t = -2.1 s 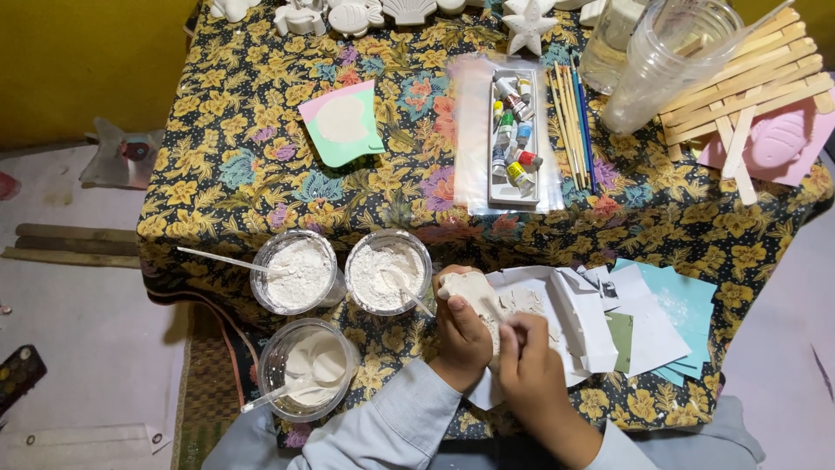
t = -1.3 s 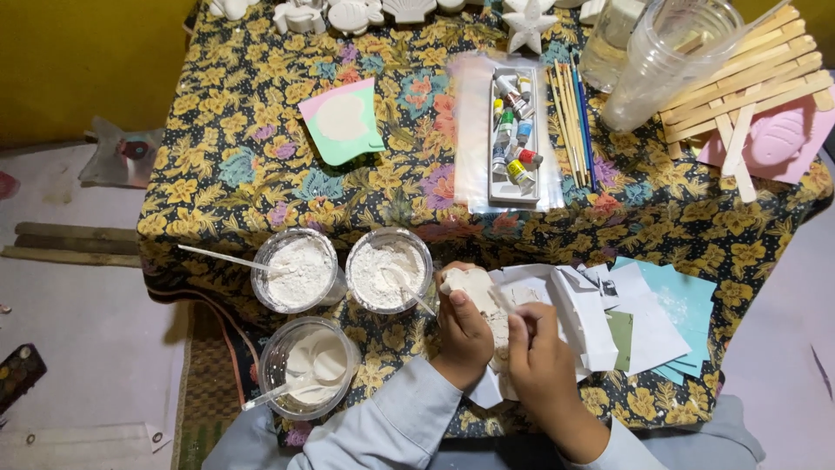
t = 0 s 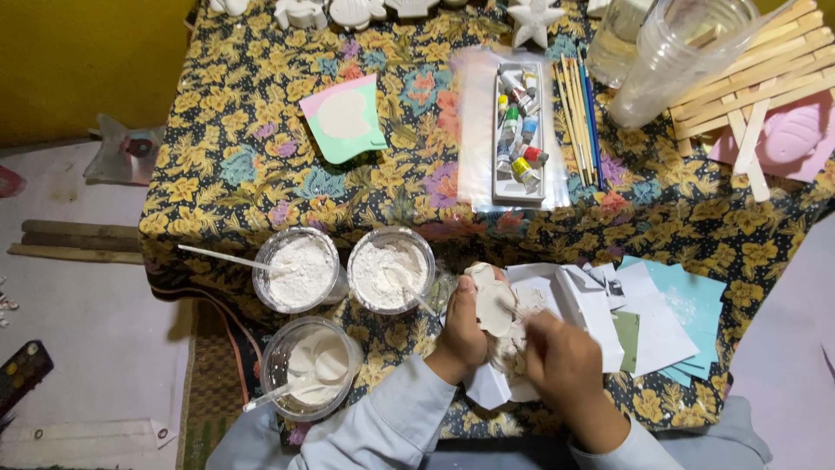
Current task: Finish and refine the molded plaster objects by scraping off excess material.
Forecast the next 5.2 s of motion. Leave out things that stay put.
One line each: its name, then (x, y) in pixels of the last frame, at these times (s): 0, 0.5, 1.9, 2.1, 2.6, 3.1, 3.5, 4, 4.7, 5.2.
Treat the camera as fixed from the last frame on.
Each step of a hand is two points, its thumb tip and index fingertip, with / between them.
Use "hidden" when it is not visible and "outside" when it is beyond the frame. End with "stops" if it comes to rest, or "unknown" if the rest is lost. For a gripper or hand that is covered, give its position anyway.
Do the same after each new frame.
white plaster fish: (492, 299) (508, 311) (528, 306) (553, 308) (552, 329) (544, 313) (539, 297) stops
wooden scraping stick: (524, 319) (540, 293) (548, 297) (581, 288) (604, 325) (602, 288) (606, 279) (614, 277) (612, 285) (611, 285)
left hand: (463, 278)/(503, 285) (485, 282)/(527, 298) (511, 309)/(539, 284) (547, 343)/(551, 278) (551, 350)/(559, 300) (525, 322)/(546, 289) (533, 318)/(536, 263) (539, 330)/(533, 274) (541, 331)/(534, 275) (536, 335)/(525, 258)
right hand: (537, 332)/(529, 328) (554, 307)/(556, 297) (521, 316)/(525, 283) (560, 293)/(550, 276) (618, 336)/(568, 300) (597, 304)/(556, 297) (580, 288)/(568, 317) (590, 287)/(570, 303) (584, 295)/(576, 309) (581, 297)/(577, 308)

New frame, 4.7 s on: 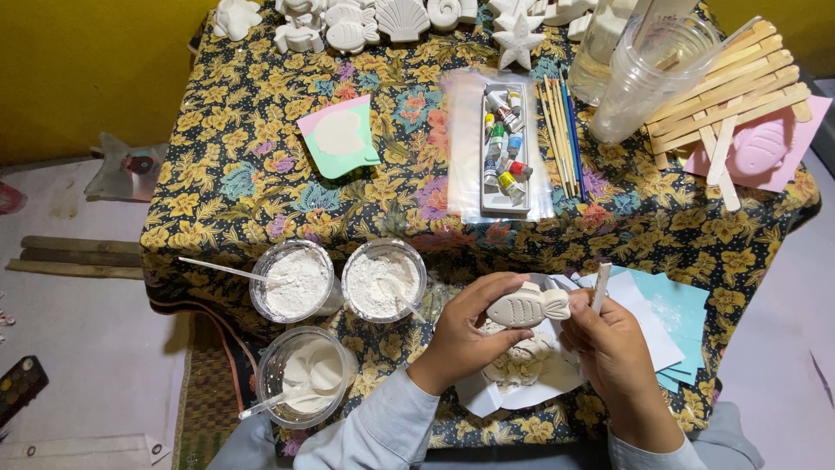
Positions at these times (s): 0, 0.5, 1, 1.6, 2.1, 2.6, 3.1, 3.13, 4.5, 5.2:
white plaster fish: (526, 307) (524, 302) (507, 303) (499, 285) (502, 288) (501, 286) (500, 286) (500, 286) (502, 292) (498, 300)
wooden scraping stick: (600, 290) (599, 289) (575, 287) (539, 346) stops
pink turtle mold: (757, 145) (757, 145) (757, 145) (757, 145) (757, 145) (765, 151) (767, 154) (764, 155) (789, 160) (774, 153)
left hand: (532, 334)/(524, 279) (527, 338)/(516, 264) (505, 322)/(500, 280) (504, 300)/(494, 262) (507, 302)/(497, 266) (507, 300)/(496, 265) (505, 300)/(493, 265) (505, 301)/(493, 265) (507, 307)/(496, 274) (486, 310)/(498, 270)
right hand: (574, 300)/(567, 313) (571, 301)/(567, 313) (579, 308)/(564, 287) (548, 347)/(538, 316) outside/(813, 154) (776, 139)/outside (780, 178)/(818, 155) (778, 179)/(813, 156) (790, 192)/(822, 179) outside/(832, 241)

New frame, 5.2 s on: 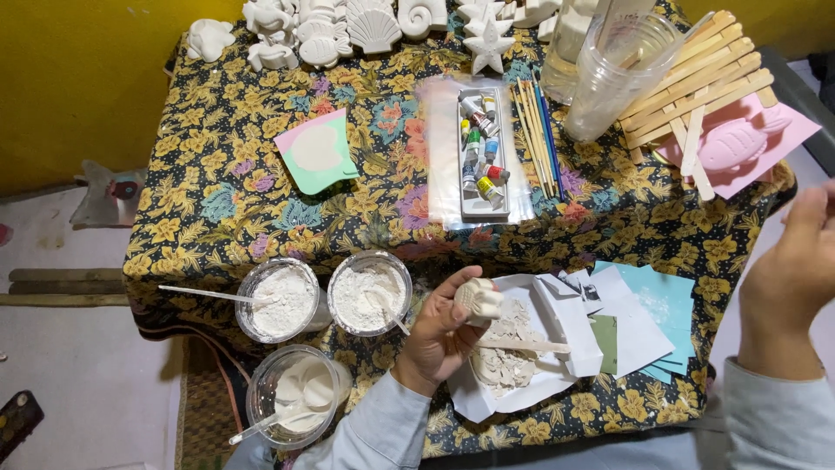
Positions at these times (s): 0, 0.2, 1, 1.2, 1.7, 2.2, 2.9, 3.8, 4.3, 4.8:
white plaster fish: (479, 302) (496, 306) (515, 310) (515, 321) (481, 289) (471, 284) (493, 311) (490, 300) stops
wooden scraping stick: (524, 346) (524, 346) (524, 346) (518, 344) (503, 339) (515, 349) (522, 296) (523, 293) (506, 303) (511, 303)
left hand: (467, 313)/(478, 271) (490, 322)/(496, 282) (506, 325)/(521, 283) (499, 324)/(523, 295) (460, 287)/(488, 266) (451, 285)/(471, 244) (477, 305)/(509, 272) (501, 311)/(499, 267) (494, 308)/(490, 264) (496, 309)/(492, 265)
right hand: (819, 195)/(801, 221) (628, 298)/(611, 272) (533, 314)/(528, 290) (534, 312)/(542, 294) (511, 349)/(513, 320) (521, 359)/(520, 355) (545, 320)/(531, 286) (539, 309)/(536, 287) (522, 321)/(518, 295) (527, 322)/(521, 296)

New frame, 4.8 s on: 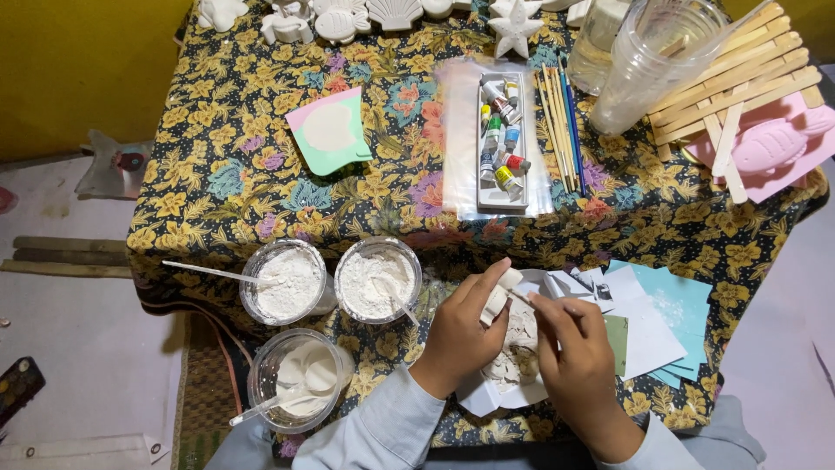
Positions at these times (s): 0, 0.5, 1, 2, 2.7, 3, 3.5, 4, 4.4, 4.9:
white plaster fish: (500, 295) (496, 293) (499, 293) (513, 306) (523, 308) stops
wooden scraping stick: (524, 300) (516, 310) (517, 309) (530, 342) (523, 339) (529, 334) (519, 340) (527, 335) (519, 343) (516, 350)
left hand: (508, 305)/(507, 260) (490, 310)/(502, 259) (493, 309)/(502, 259) (500, 327)/(509, 290) (507, 316)/(517, 289) (516, 317)/(515, 285) (511, 319)/(519, 291) (496, 319)/(518, 289) (506, 319)/(517, 287) (522, 321)/(517, 288)
right hand: (539, 320)/(535, 294) (532, 331)/(524, 306) (533, 326)/(528, 302) (548, 360)/(545, 339) (526, 374)/(534, 345) (525, 368)/(536, 340) (517, 373)/(527, 344) (528, 363)/(535, 343) (521, 371)/(530, 350) (510, 376)/(521, 356)

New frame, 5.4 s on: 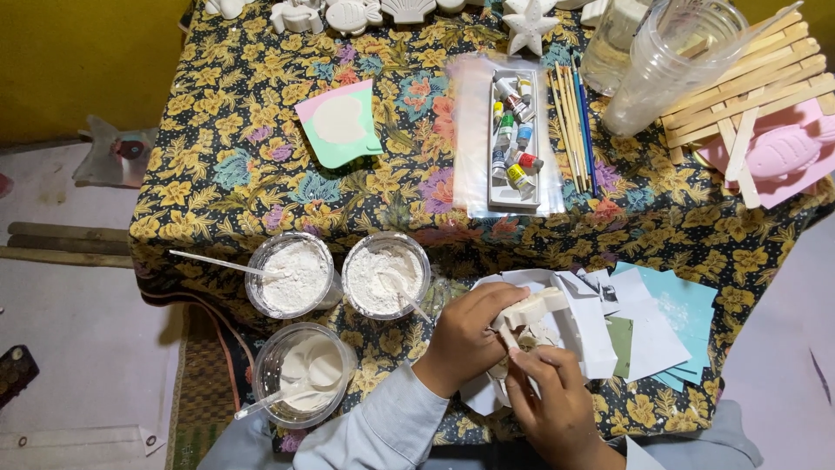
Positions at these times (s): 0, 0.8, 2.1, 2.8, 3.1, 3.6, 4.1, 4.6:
wooden scraping stick: (513, 345) (510, 345) (513, 342) (500, 350) (575, 319) (544, 323) (523, 340) (531, 334)
left hand: (519, 315)/(524, 290) (522, 315)/(523, 289) (506, 315)/(516, 286) (523, 318)/(520, 293) (509, 327)/(531, 307) (536, 331)/(523, 296) (528, 321)/(519, 295) (531, 322)/(519, 295)
right hand: (510, 373)/(517, 354) (511, 373)/(518, 355) (516, 368)/(520, 352) (506, 382)/(509, 357) (537, 341)/(541, 312) (547, 349)/(556, 323) (526, 363)/(532, 341) (534, 357)/(538, 336)

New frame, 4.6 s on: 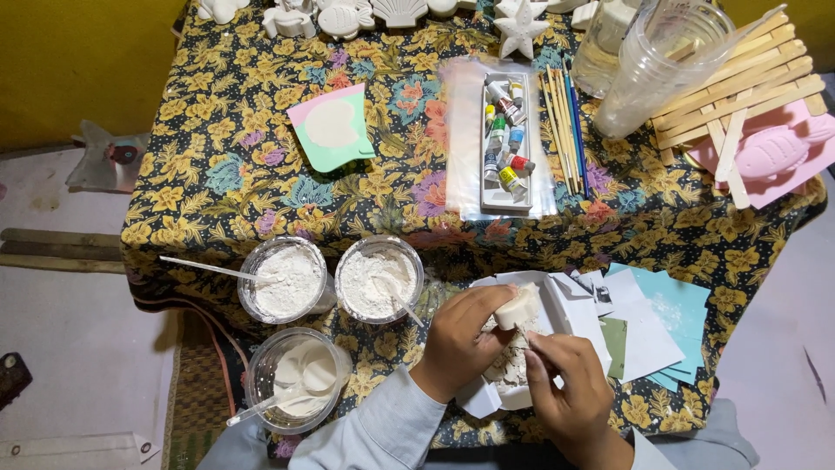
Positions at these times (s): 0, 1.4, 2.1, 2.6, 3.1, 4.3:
wooden scraping stick: (526, 334) (529, 335) (506, 338) (547, 328) (541, 322) (511, 336)
left hand: (525, 322)/(513, 295) (503, 316)/(509, 294) (501, 322)/(508, 295) (526, 325)/(524, 288) (521, 318)/(519, 282) (518, 318)/(513, 287)
right hand: (529, 357)/(533, 336) (528, 353)/(537, 338) (512, 360)/(513, 339) (538, 338)/(545, 318) (542, 339)/(546, 321) (517, 359)/(520, 336)

